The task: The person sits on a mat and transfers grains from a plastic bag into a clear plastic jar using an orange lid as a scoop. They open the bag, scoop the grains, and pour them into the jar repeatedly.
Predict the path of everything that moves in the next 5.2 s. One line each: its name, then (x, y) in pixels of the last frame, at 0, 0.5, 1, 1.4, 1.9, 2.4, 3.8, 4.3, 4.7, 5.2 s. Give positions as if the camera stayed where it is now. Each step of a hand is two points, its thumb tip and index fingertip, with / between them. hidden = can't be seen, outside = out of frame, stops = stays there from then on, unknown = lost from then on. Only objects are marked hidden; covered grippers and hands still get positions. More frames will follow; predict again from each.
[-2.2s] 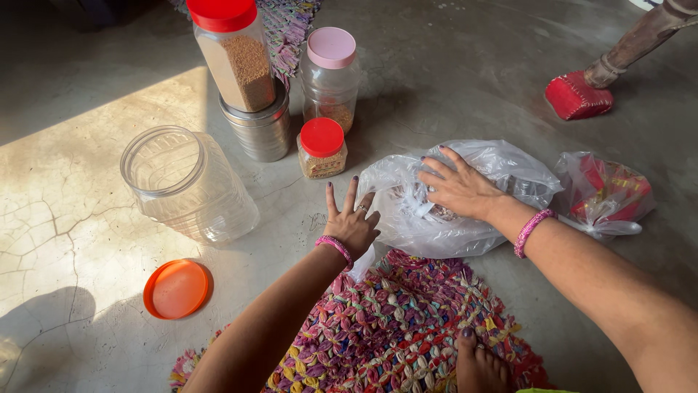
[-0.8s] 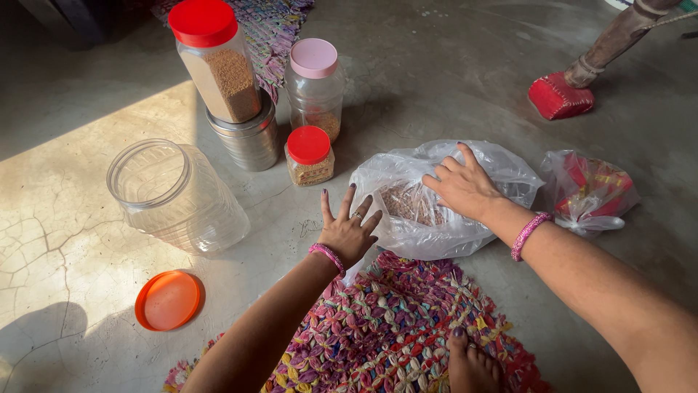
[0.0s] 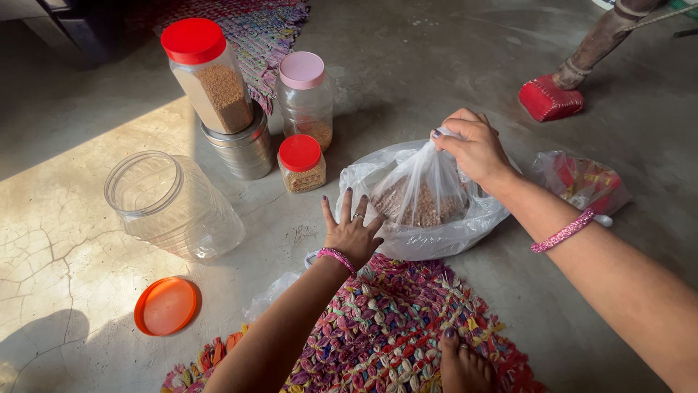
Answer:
white translucent plastic carrier bag: (425, 216) (432, 215) (434, 212) (434, 202) (424, 207) (424, 208) (432, 211) (434, 208) (443, 201) (436, 210)
small knotted bag of brown beans: (423, 191) (419, 175) (422, 124) (433, 60) (392, 98) (387, 125) (384, 108) stops
large plastic bag of greenish grains: hidden hidden (415, 202) (415, 202) (415, 202) (415, 202) (405, 215) (420, 207) (435, 189) (428, 194)
left hand: (381, 243)/(382, 216) (366, 236)/(365, 203) (366, 196)/(353, 154) (367, 197)/(366, 173) (364, 199)/(366, 180) (365, 205)/(364, 173) (390, 289)/(406, 251) (390, 231)/(388, 188) (392, 196)/(396, 171) (403, 244)/(377, 190)
right hand: (436, 140)/(440, 146) (456, 102)/(458, 118) outside/(492, 19) outside (439, 23)/(432, 26) (421, 88)/(427, 96) (427, 215)/(413, 208) (453, 176)/(439, 171) (486, 153)/(467, 142) (475, 138)/(472, 128)

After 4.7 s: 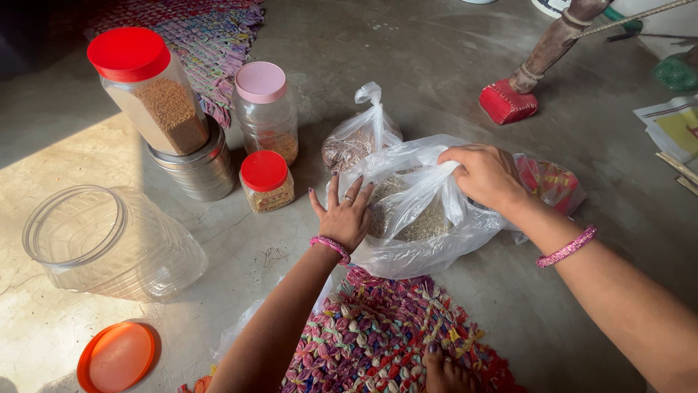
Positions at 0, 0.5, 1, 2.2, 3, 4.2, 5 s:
white translucent plastic carrier bag: (420, 216) (414, 225) (390, 226) (389, 231) (381, 250) (362, 245) (387, 257)
large plastic bag of greenish grains: (412, 207) (405, 212) (386, 212) (388, 228) (393, 230) (389, 217) (423, 198)
left hand: (367, 212)/(369, 186) (382, 261)/(351, 206) (380, 244)/(349, 200) (386, 215)/(387, 196) (408, 167)/(409, 157) (402, 149)/(401, 139) (360, 213)/(326, 178)
right hand: (459, 167)/(440, 157) (447, 151)/(443, 141) (413, 160)/(407, 146) (425, 187)/(408, 174) (436, 205)/(428, 194) (418, 171)/(399, 131) (452, 130)/(451, 126)

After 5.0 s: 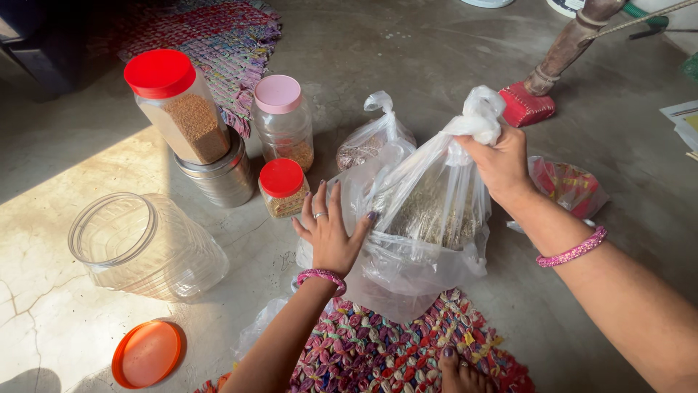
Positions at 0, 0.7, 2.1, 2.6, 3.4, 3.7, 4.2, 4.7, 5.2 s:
white translucent plastic carrier bag: (393, 257) (390, 259) (430, 267) (438, 238) (421, 272) stops
large plastic bag of greenish grains: (431, 202) (481, 163) (473, 179) (473, 175) (359, 209) (305, 245) (300, 275) (297, 276) (311, 267)
left hand: (370, 218)/(337, 184) (381, 272)/(348, 225) (424, 321)/(414, 263) (404, 235)/(396, 207) (305, 272)/(310, 245) (255, 303)/(256, 281) (227, 296)/(229, 261) (238, 231)/(244, 201) (288, 216)/(280, 185)
right hand: (458, 135)/(457, 131) (554, 45)/(554, 50) (543, 81)/(546, 78) (535, 90)/(533, 87) (386, 116)/(386, 107) (328, 157)/(328, 155) (286, 225)/(289, 211) (338, 190)/(322, 165) (322, 203)/(314, 186)

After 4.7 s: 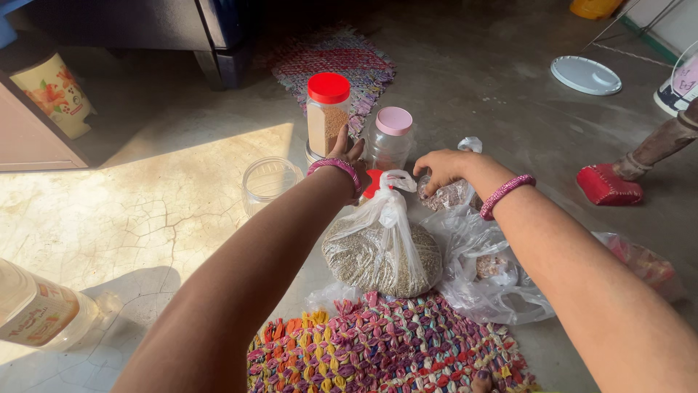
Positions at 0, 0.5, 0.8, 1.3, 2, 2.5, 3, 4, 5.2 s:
left hand: (350, 203)/(358, 185) (385, 207)/(384, 182) (373, 213)/(376, 186) (379, 215)/(373, 200) (370, 210)/(372, 203) (359, 197)/(360, 194) (382, 207)/(381, 191) (359, 174)/(354, 174) (368, 166)/(370, 148)
right hand: (429, 199)/(418, 176) (412, 205)/(409, 191) (399, 217)/(400, 197) (393, 204)/(393, 198) (396, 199)/(391, 196) (439, 192)/(427, 188) (394, 216)/(392, 190) (464, 180)/(467, 182) (437, 157)/(443, 149)

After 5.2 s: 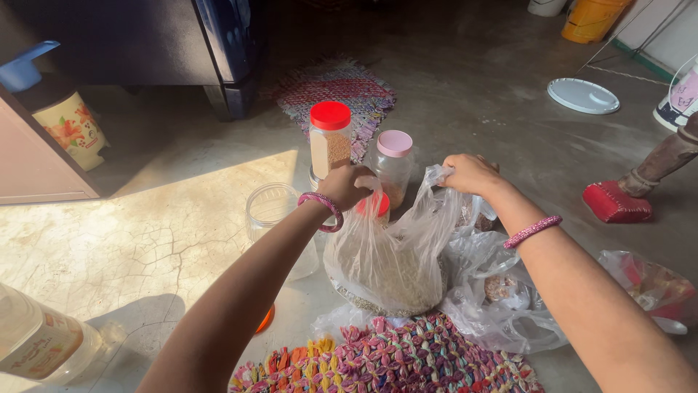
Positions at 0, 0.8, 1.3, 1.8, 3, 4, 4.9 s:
left hand: (371, 194)/(373, 176) (375, 222)/(385, 198) (370, 289)/(388, 240) (353, 255)/(361, 248) (326, 225)/(336, 213) (340, 245)/(351, 237) (325, 224)/(323, 200)
right hand: (439, 184)/(445, 176) (395, 227)/(385, 187) (426, 211)/(430, 206) (460, 227)/(452, 221) (466, 159)/(469, 172) (490, 190)/(500, 192) (450, 246)/(456, 242)

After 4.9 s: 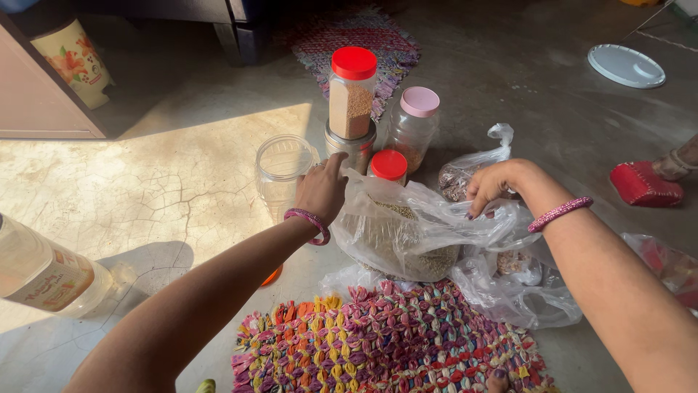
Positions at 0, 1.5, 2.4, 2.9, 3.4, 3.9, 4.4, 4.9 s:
left hand: (343, 180)/(343, 154) (331, 276)/(348, 237) (336, 248)/(347, 220) (358, 254)/(361, 237) (362, 251)/(345, 249) (356, 270)/(364, 204) (359, 268)/(366, 213) (317, 276)/(337, 243)
right hand: (470, 214)/(477, 211) (466, 234)/(461, 227) (473, 233)/(432, 203) (412, 244)/(398, 235) (433, 240)/(437, 235) (420, 252)/(409, 194) (416, 239)/(405, 199) (404, 215)/(404, 200)

